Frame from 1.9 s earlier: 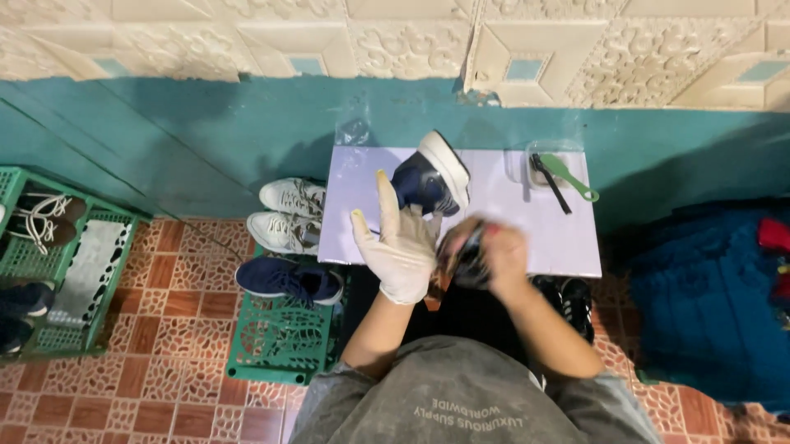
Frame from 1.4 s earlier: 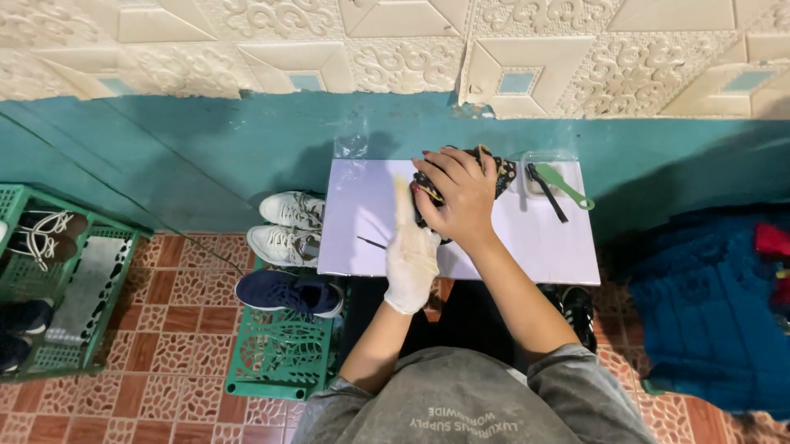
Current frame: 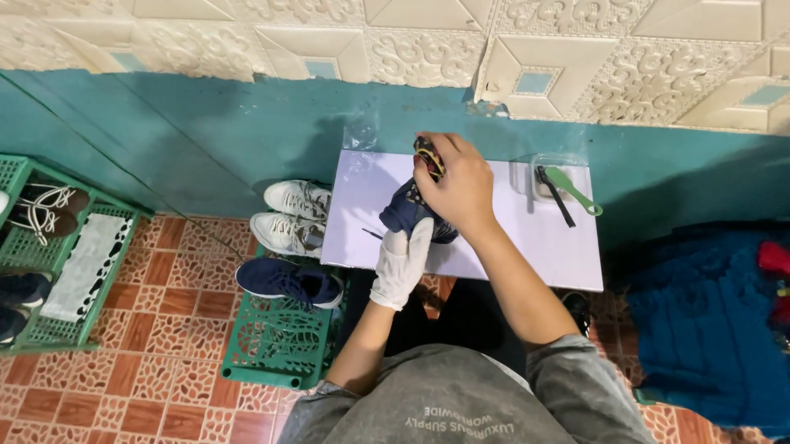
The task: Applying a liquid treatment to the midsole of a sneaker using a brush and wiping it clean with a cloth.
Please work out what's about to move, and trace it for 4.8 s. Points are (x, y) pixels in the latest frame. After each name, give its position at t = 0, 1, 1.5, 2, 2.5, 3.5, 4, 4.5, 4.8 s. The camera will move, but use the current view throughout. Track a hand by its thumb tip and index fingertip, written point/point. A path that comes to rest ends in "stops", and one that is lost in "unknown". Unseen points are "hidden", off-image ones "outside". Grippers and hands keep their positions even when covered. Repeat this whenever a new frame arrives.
navy sneaker with white midsole: (415, 207) (391, 211) (382, 223) (381, 233) (390, 249) (397, 246) (394, 244) stops
black floral cloth: (431, 160) (443, 208) (422, 224) (411, 231) (439, 208) (445, 257) (440, 241) (447, 252) (443, 236)
left hand: (432, 234)/(429, 214) (412, 256)/(405, 232) (403, 246)/(386, 221) (402, 236)/(378, 239) (412, 248)/(377, 247) (412, 235)/(373, 228) (415, 275)/(401, 260) (410, 255)/(381, 238) (398, 245)/(396, 273)
right hand: (416, 165)/(421, 144) (447, 199)/(436, 184) (432, 217)/(418, 193) (416, 214)/(402, 199) (448, 192)/(449, 179) (438, 247)/(437, 243) (438, 236)/(434, 231) (441, 248)/(439, 242) (440, 235)/(436, 226)

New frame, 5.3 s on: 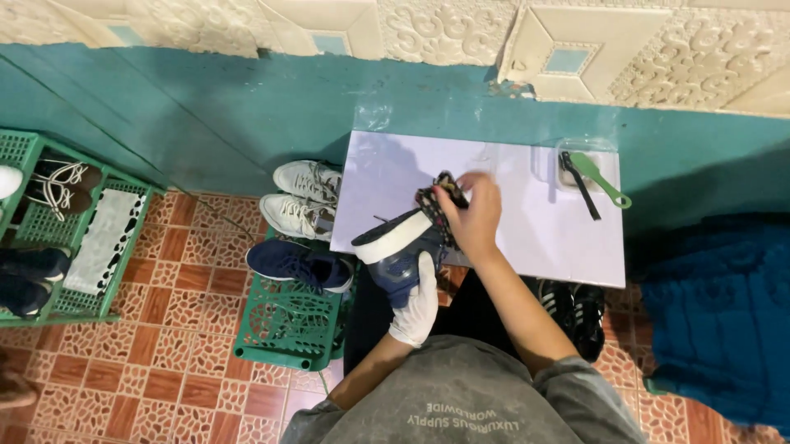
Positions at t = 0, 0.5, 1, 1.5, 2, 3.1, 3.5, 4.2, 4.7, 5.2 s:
navy sneaker with white midsole: (402, 252) (402, 247) (403, 236) (399, 237) (405, 240) (401, 255) (407, 248) (400, 224) (416, 226) (429, 220)
black floral cloth: (441, 200) (448, 225) (441, 237) (445, 241) (459, 237) (439, 209) (464, 191) (486, 201) (493, 195) (444, 255)
left hand: (436, 264)/(401, 249) (442, 270)/(437, 262) (431, 263)/(431, 253) (431, 264)/(426, 255) (438, 265)/(432, 257) (447, 266)/(427, 255) (450, 252)/(430, 246) (405, 257)/(423, 279) (399, 255)/(427, 267) (429, 283)/(412, 251)
right hand: (437, 191)/(454, 182) (446, 220)/(442, 207) (432, 239)/(430, 225) (437, 243)/(434, 234) (452, 240)/(446, 233) (430, 206)/(430, 203) (457, 185)/(456, 181) (478, 195)/(474, 198) (479, 188)/(480, 188) (434, 259)/(433, 251)

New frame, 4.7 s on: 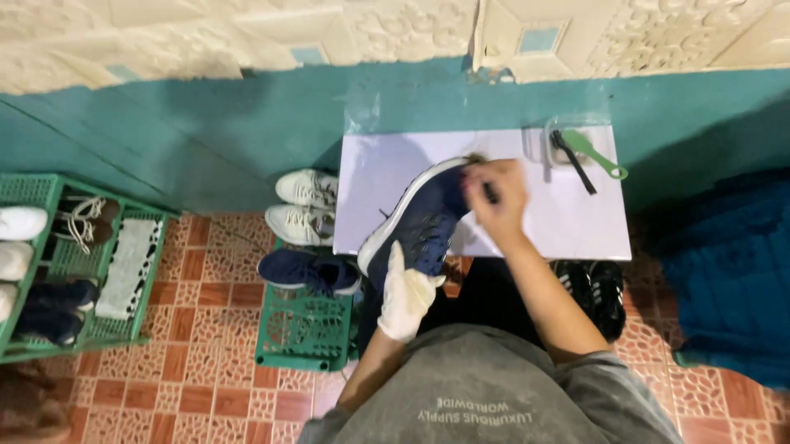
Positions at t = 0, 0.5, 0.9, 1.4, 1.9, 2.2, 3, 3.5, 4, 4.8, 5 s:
navy sneaker with white midsole: (417, 220) (427, 212) (423, 217) (415, 216) (404, 208) (406, 215) (434, 187) (338, 183) (365, 181) (267, 243) (277, 241)
black floral cloth: (483, 180) (441, 244) (448, 247) (442, 259) (450, 241) (454, 230) (460, 212) (541, 208) (432, 224) (347, 122) (357, 149)
left hand: (403, 249)/(432, 259) (434, 274)/(413, 244) (437, 259)/(413, 239) (428, 247)/(424, 241) (411, 263)/(414, 259) (424, 264)/(404, 250) (393, 219)/(418, 221) (322, 238)/(338, 238) (333, 244)/(355, 242) (257, 300)/(280, 310) (268, 290)/(284, 291)
right hand: (468, 174)/(469, 175) (432, 249)/(431, 242) (441, 252)/(439, 245) (432, 273)/(430, 265) (442, 245)/(445, 237) (442, 230)/(445, 226) (447, 207)/(450, 206) (533, 207)/(542, 195) (388, 230)/(388, 220) (351, 148)/(344, 139) (360, 160)/(345, 149)

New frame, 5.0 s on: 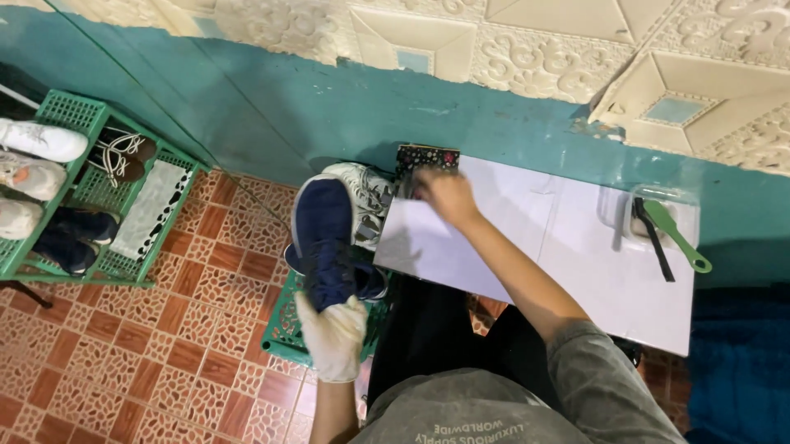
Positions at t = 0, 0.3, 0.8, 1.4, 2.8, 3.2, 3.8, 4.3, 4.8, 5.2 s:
navy sneaker with white midsole: (325, 244) (422, 225) (501, 237) (515, 254) (512, 301) (519, 315) (517, 313) (513, 306) (513, 313) (513, 316)
left hand: (304, 293)/(321, 299) (385, 259)/(404, 251) (470, 255)/(490, 256) (425, 246)/(444, 239) (496, 244)/(489, 250) (536, 260)/(545, 242) (535, 237)/(529, 260) (530, 230)/(542, 219) (520, 263)/(532, 260) (521, 273)/(544, 261)
right hand: (431, 183)/(419, 168) (461, 180)/(456, 162) (523, 292)/(522, 270) (540, 289)/(533, 290) (543, 251)/(540, 256) (565, 246)/(557, 250) (535, 262)/(544, 250) (531, 282)/(537, 277) (527, 255)/(507, 228) (544, 247)/(526, 234)

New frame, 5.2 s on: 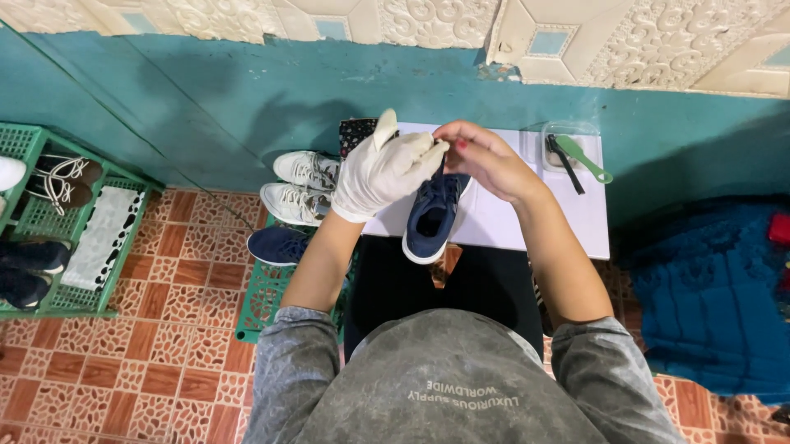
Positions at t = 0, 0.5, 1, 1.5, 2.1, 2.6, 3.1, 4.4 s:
navy sneaker with white midsole: (434, 206) (442, 204) (440, 194) stops
left hand: (429, 159)/(445, 144) (432, 168)/(451, 150) (353, 138)/(357, 139) (382, 185)/(389, 163) (412, 181)/(414, 185) (450, 170)/(456, 173) (440, 171)/(449, 165) (439, 211)/(422, 193)
right hand: (450, 144)/(436, 138) (446, 150)/(437, 160) (520, 175)/(519, 173) (495, 216)/(494, 196) (474, 208)/(474, 201) (448, 170)/(438, 157) (444, 185)/(443, 182) (478, 194)/(477, 181)

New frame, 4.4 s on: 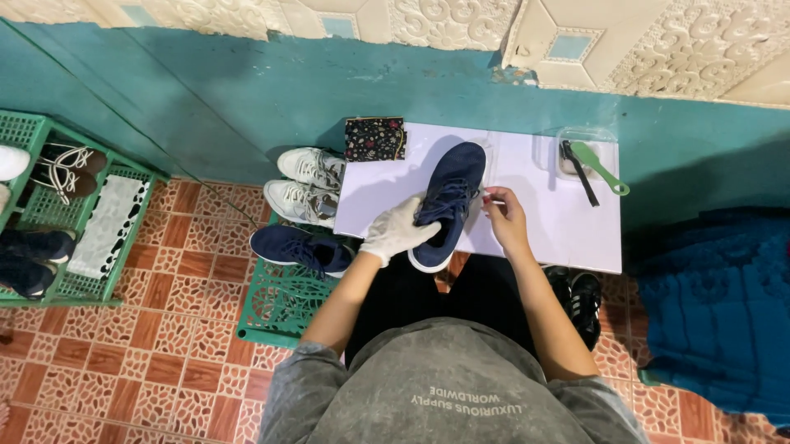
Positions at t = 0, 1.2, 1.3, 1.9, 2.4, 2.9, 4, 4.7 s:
navy sneaker with white midsole: (448, 205) (285, 292) stops
black floral cloth: (375, 139) (375, 139) (375, 139) (375, 139) (376, 135) (464, 206) (390, 141) (390, 141)
left hand: (446, 225)/(429, 204) (301, 301)/(272, 303) (303, 296)/(272, 298) (342, 236)/(331, 227) (402, 170)/(396, 129) (471, 241)/(488, 208) (448, 182)/(456, 146) (448, 184)/(447, 153)
right hand: (487, 204)/(486, 191) (503, 261)/(496, 257) (500, 261)/(493, 258) (470, 284)/(462, 272) (452, 264)/(443, 260) (453, 276)/(443, 272) (510, 219)/(510, 207) (508, 215)/(512, 195)

